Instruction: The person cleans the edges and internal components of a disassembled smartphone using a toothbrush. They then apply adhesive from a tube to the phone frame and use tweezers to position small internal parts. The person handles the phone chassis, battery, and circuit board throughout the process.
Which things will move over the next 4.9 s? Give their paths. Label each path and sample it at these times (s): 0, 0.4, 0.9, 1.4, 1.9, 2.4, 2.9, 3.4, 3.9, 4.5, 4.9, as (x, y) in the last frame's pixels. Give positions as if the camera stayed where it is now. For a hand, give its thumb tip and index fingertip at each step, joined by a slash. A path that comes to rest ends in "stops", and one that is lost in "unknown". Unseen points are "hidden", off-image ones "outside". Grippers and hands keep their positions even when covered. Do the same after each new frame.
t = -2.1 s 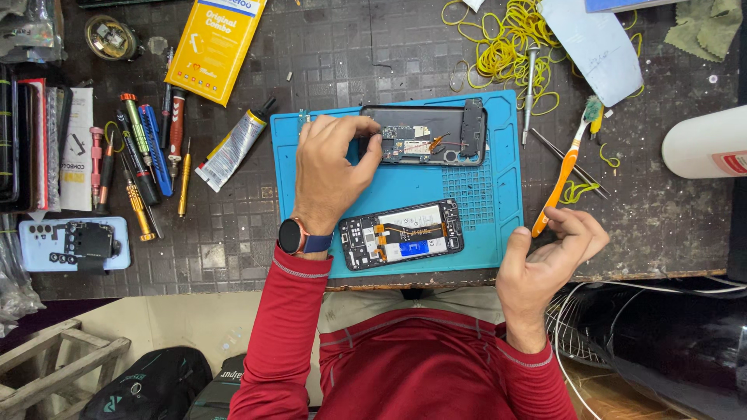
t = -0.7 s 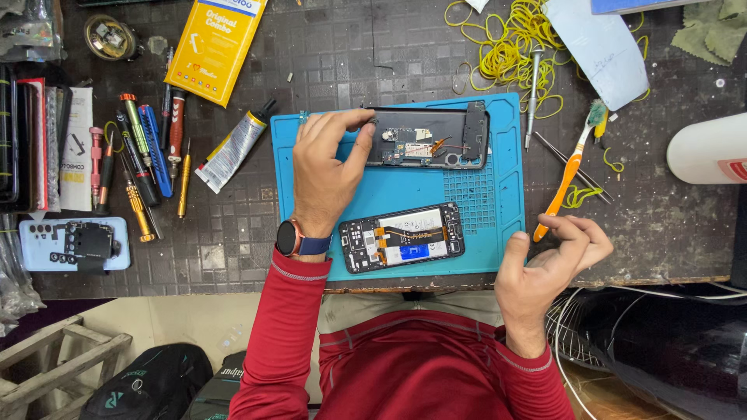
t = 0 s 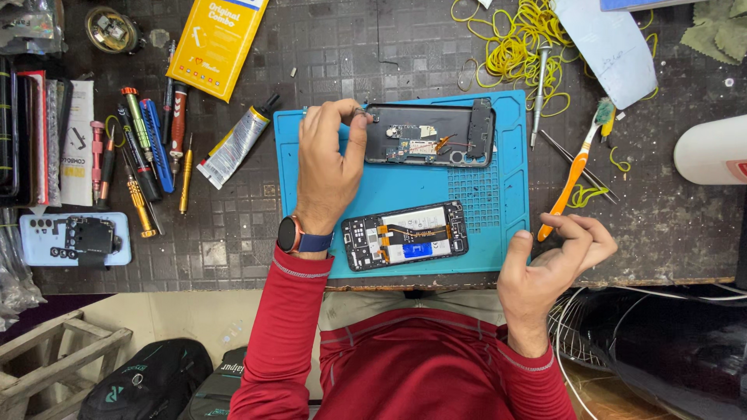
small square silver phone component: hidden hidden (383, 127) (391, 132) (410, 146) (412, 147) (398, 139) (406, 158) (403, 165) (405, 170) (432, 184)
left hand: (363, 118)/(361, 118) (377, 127)/(373, 126) (380, 132)/(380, 130) (389, 133)/(390, 133) (406, 151)/(405, 147) (406, 152)/(399, 150) (395, 140)/(393, 144) (402, 152)/(399, 160) (392, 155)/(401, 167) (397, 162)/(401, 176) (422, 193)/(426, 173)
right hand: (526, 235)/(545, 223) (524, 236)/(543, 224) (524, 237)/(542, 225) (505, 229)/(523, 210) (417, 159)/(419, 140) (421, 147)/(426, 147) (437, 141)/(444, 109) (411, 162)/(419, 148) (408, 165)/(418, 160) (412, 169)/(419, 170) (432, 190)/(442, 189)

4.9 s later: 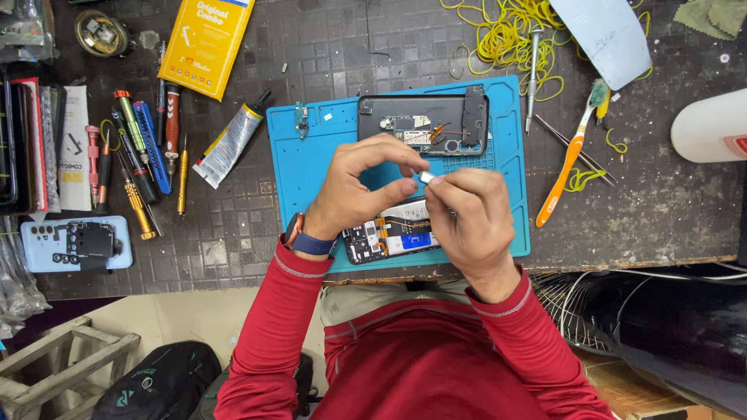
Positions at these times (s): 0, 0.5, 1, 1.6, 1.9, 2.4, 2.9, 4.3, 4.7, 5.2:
orange and white toothbrush: (572, 153) (572, 153) (575, 148) (453, 231) (467, 252) (452, 239) (445, 231) (563, 174) stops
small square silver phone component: (426, 177) (432, 199) (426, 214) (421, 186) (424, 187) (417, 185) (414, 174) (439, 210) (445, 214) (459, 233)
left hand: (417, 187)/(420, 166) (421, 204)/(431, 187) (415, 212)/(433, 202) (413, 185)/(426, 173) (414, 186)/(424, 173) (410, 184)/(421, 167) (408, 176)/(417, 152) (433, 223)/(434, 196) (435, 220)/(434, 194) (434, 203)/(430, 190)
right hand: (427, 184)/(436, 183) (437, 210)/(445, 205) (549, 189)/(575, 174) (469, 266)/(469, 230) (479, 292)/(479, 247) (470, 281)/(468, 234) (465, 279)/(462, 230) (448, 223)/(455, 202) (454, 233)/(459, 209) (467, 248)/(465, 226)

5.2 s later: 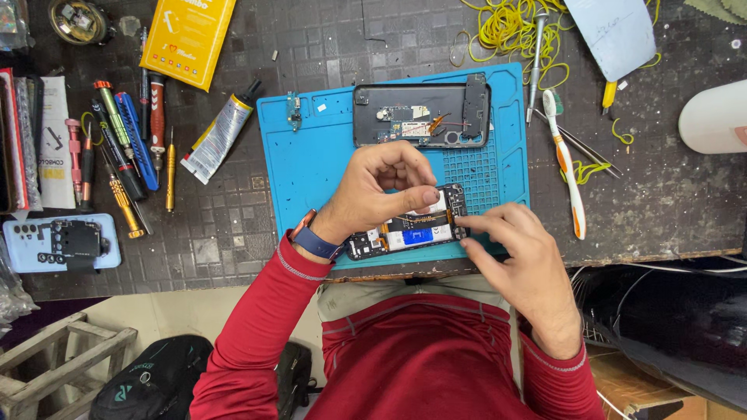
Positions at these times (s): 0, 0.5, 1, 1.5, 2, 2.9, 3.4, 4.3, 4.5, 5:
left hand: (431, 196)/(427, 182) (432, 198)/(427, 183) (432, 201)/(427, 183) (428, 200)/(423, 184) (418, 192)/(420, 178) (280, 129)/(305, 134) (209, 120)/(244, 129) (262, 76)/(269, 96) (315, 96)/(291, 88) (310, 99)/(297, 88)
right hand: (466, 242)/(464, 219) (464, 242)/(461, 217) (469, 237)/(463, 224) (485, 240)/(484, 219) (449, 267)/(482, 238) (446, 262)/(462, 240) (428, 263)/(466, 203) (427, 250)/(459, 184) (508, 188)/(529, 145) (618, 76)/(615, 71)

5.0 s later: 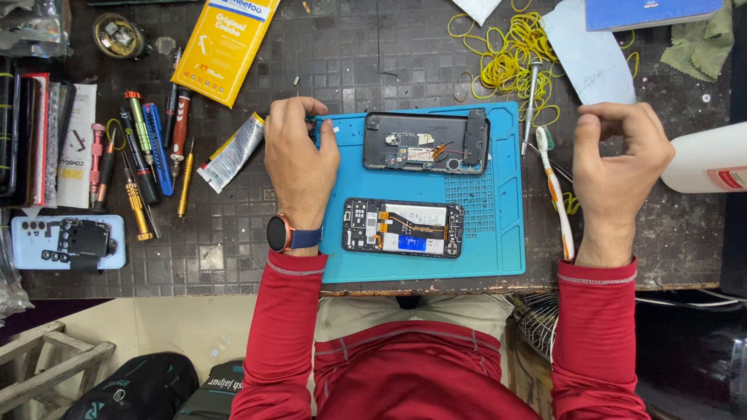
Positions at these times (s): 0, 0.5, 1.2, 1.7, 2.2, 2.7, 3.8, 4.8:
yellow T-7000 glue tube: (233, 152) (233, 152) (233, 152) (233, 152) (233, 152) (233, 152) (233, 152) (216, 119)
black glue tube cap: (273, 109) (273, 109) (273, 109) (273, 109) (273, 109) (273, 109) (273, 109) (205, 81)
tiny round metal phone part: hidden hidden hidden (418, 155) (441, 191) (439, 200) (427, 194) (423, 189)
left hand: (327, 123)/(318, 112) (371, 137)/(371, 122) (380, 132)/(377, 125) (410, 167)/(411, 154) (430, 205)/(437, 189) (430, 209)/(437, 195) (420, 202)/(422, 193) (239, 95)/(201, 91)
right hand: (591, 122)/(588, 119) (602, 120)/(598, 117) (597, 123)/(596, 116) (611, 115)/(609, 114) (601, 115)/(598, 114) (592, 120)/(590, 117) (574, 132)/(575, 132) (577, 127)/(576, 131)

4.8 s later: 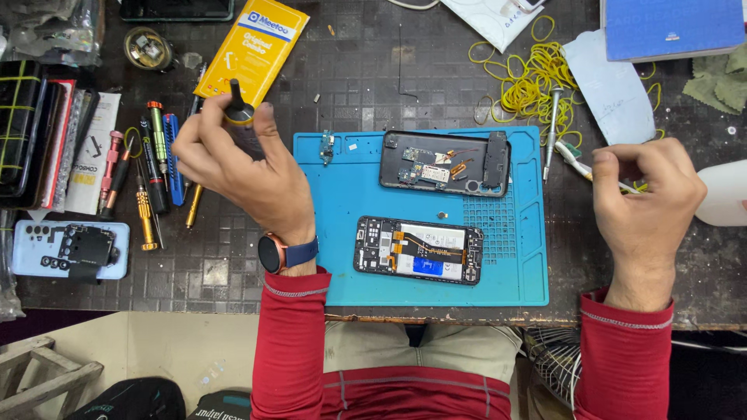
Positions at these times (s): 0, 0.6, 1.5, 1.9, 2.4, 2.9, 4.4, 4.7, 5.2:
yellow T-7000 glue tube: (242, 131) (465, 217) (518, 209) (527, 209) (530, 200) (541, 191) (525, 210) (520, 214) (518, 223)
black glue tube cap: (236, 92) (402, 195) (437, 223) (451, 225) (447, 212) (453, 208) (430, 200) stops
left hand: (268, 106)/(231, 101) (436, 232)/(431, 181) (462, 242)/(449, 211) (467, 243)/(463, 214) (463, 229)/(453, 204) (464, 223)/(459, 197) (444, 199)/(436, 184) stops
right hand: (607, 158)/(606, 162) (491, 256)/(498, 188) (574, 181)/(483, 201) (560, 186)/(526, 209) (555, 190)/(520, 187) (568, 181)/(531, 177) (519, 206)/(508, 201) (514, 210)/(501, 205) (511, 216)/(499, 211)

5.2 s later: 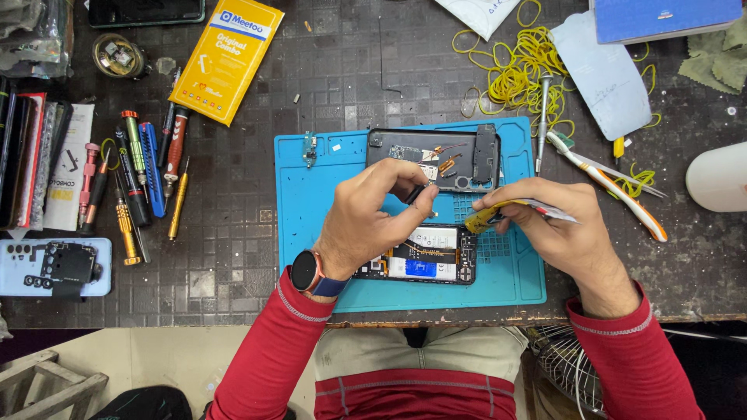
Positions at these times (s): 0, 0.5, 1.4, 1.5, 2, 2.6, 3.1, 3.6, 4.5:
yellow T-7000 glue tube: (511, 211) (512, 215) (512, 216) (512, 216) (639, 142) (551, 171) stops
black glue tube cap: (414, 194) (415, 193) (416, 193) (416, 192) (392, 151) (426, 189) (427, 190) stops
left hand: (433, 192)/(424, 178) (434, 193)/(425, 179) (434, 193)/(425, 177) (434, 193)/(424, 177) (403, 160)/(398, 129) (437, 202)/(444, 173) (438, 204)/(446, 173) stops
right hand: (503, 205)/(490, 200) (505, 209)/(488, 201) (506, 208)/(489, 200) (503, 209)/(489, 203) (659, 152)/(625, 146) (543, 174)/(535, 155) (543, 175)/(539, 156) (546, 176)/(545, 161) (540, 177)/(542, 164)

